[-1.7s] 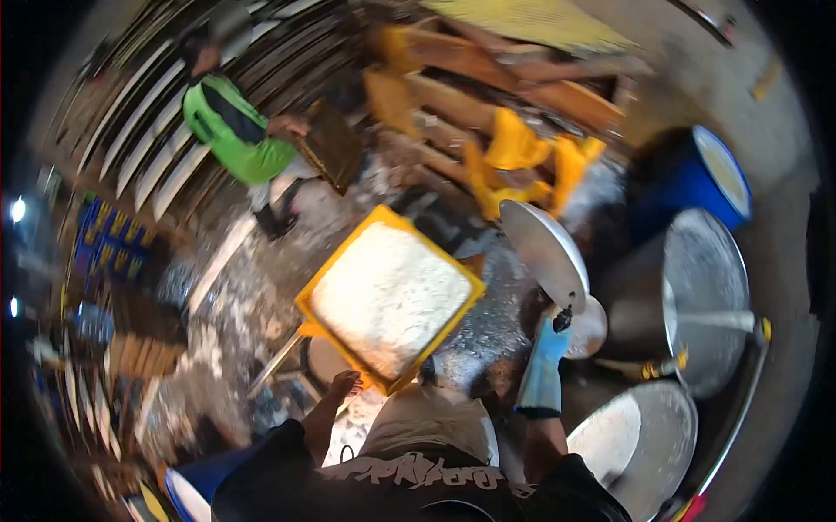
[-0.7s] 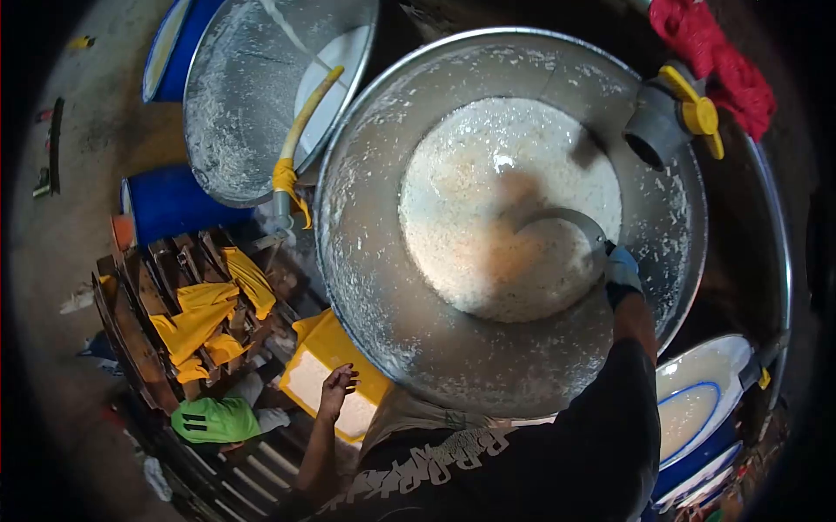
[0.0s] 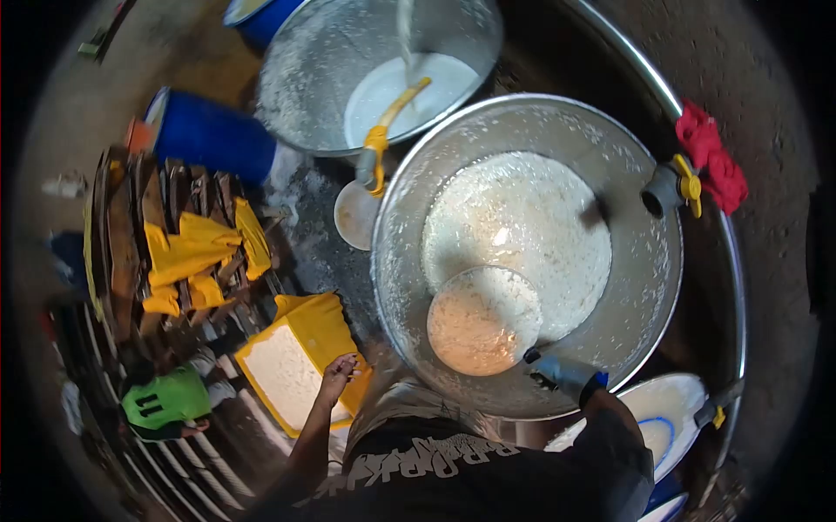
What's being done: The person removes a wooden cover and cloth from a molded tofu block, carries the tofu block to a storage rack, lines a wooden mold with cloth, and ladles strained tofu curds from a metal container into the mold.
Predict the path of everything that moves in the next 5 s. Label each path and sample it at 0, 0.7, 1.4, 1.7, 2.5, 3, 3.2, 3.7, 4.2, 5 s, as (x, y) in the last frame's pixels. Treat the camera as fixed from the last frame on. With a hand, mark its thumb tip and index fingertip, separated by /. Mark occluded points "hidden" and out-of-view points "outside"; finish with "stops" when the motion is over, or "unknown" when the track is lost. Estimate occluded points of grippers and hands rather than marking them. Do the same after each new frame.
round metal scoop with black handle: (485, 321) (375, 355) (280, 394) (262, 387) (549, 261) (535, 292) (516, 300) (484, 312) (426, 327) (281, 395)
left hand: (351, 360)/(355, 355) (353, 436)/(359, 432) (332, 464)/(339, 460) (336, 462)/(344, 458) (319, 378)/(327, 375) (367, 350)/(370, 349) (361, 347)/(362, 349) (351, 369)/(356, 366) (346, 413)/(352, 411) (338, 457)/(345, 452)
right hand: (526, 370)/(533, 375) (437, 422)/(443, 427) (310, 407)/(311, 407) (280, 389)/(284, 389) (532, 327)/(534, 331) (561, 326)/(566, 323) (546, 336)/(549, 331) (521, 368)/(527, 372) (480, 402)/(487, 407) (312, 409)/(311, 407)

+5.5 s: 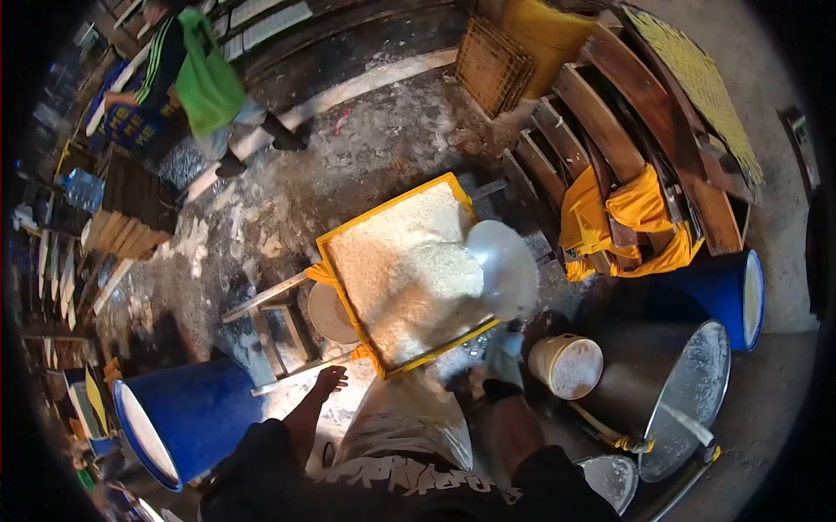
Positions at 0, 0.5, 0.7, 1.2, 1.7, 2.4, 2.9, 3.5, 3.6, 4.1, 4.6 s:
round metal scoop with black handle: (498, 271) (622, 495) outside (540, 477) (532, 464) (547, 508) (530, 422) (440, 287) (445, 283) (601, 327) outside
left hand: (346, 367)/(347, 368) (437, 362)/(432, 358) (491, 403)/(487, 399) (528, 455)/(520, 448) (535, 464)/(526, 457) (451, 403)/(448, 399) (376, 379)/(376, 379) (335, 368)/(338, 370) (337, 369)/(340, 370) (378, 349)/(377, 350) (505, 423)/(500, 419)
right hand: (503, 324)/(506, 326) (583, 497)/(581, 499) (540, 521)/outside (513, 494)/(510, 493) (503, 489)/(499, 489) outside (500, 484)/(505, 492) (435, 346)/(441, 352) (441, 338)/(447, 347) (574, 385)/(577, 384) (546, 519)/(544, 519)

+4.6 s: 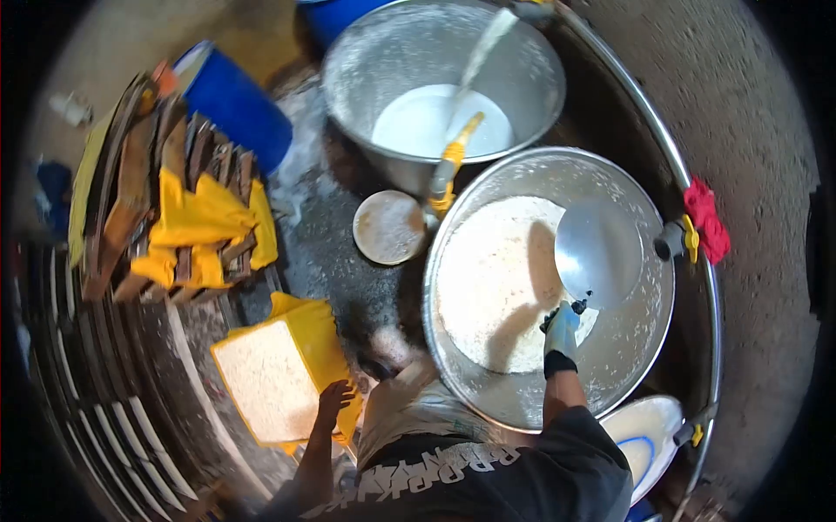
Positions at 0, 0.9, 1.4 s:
round metal scoop with black handle: (598, 253) (495, 254) (506, 307)
left hand: (341, 386)/(347, 383) (380, 358)/(380, 362) (348, 395)/(354, 390)
right hand: (562, 301)/(561, 304) (499, 302)/(503, 308) (524, 367)/(528, 373)

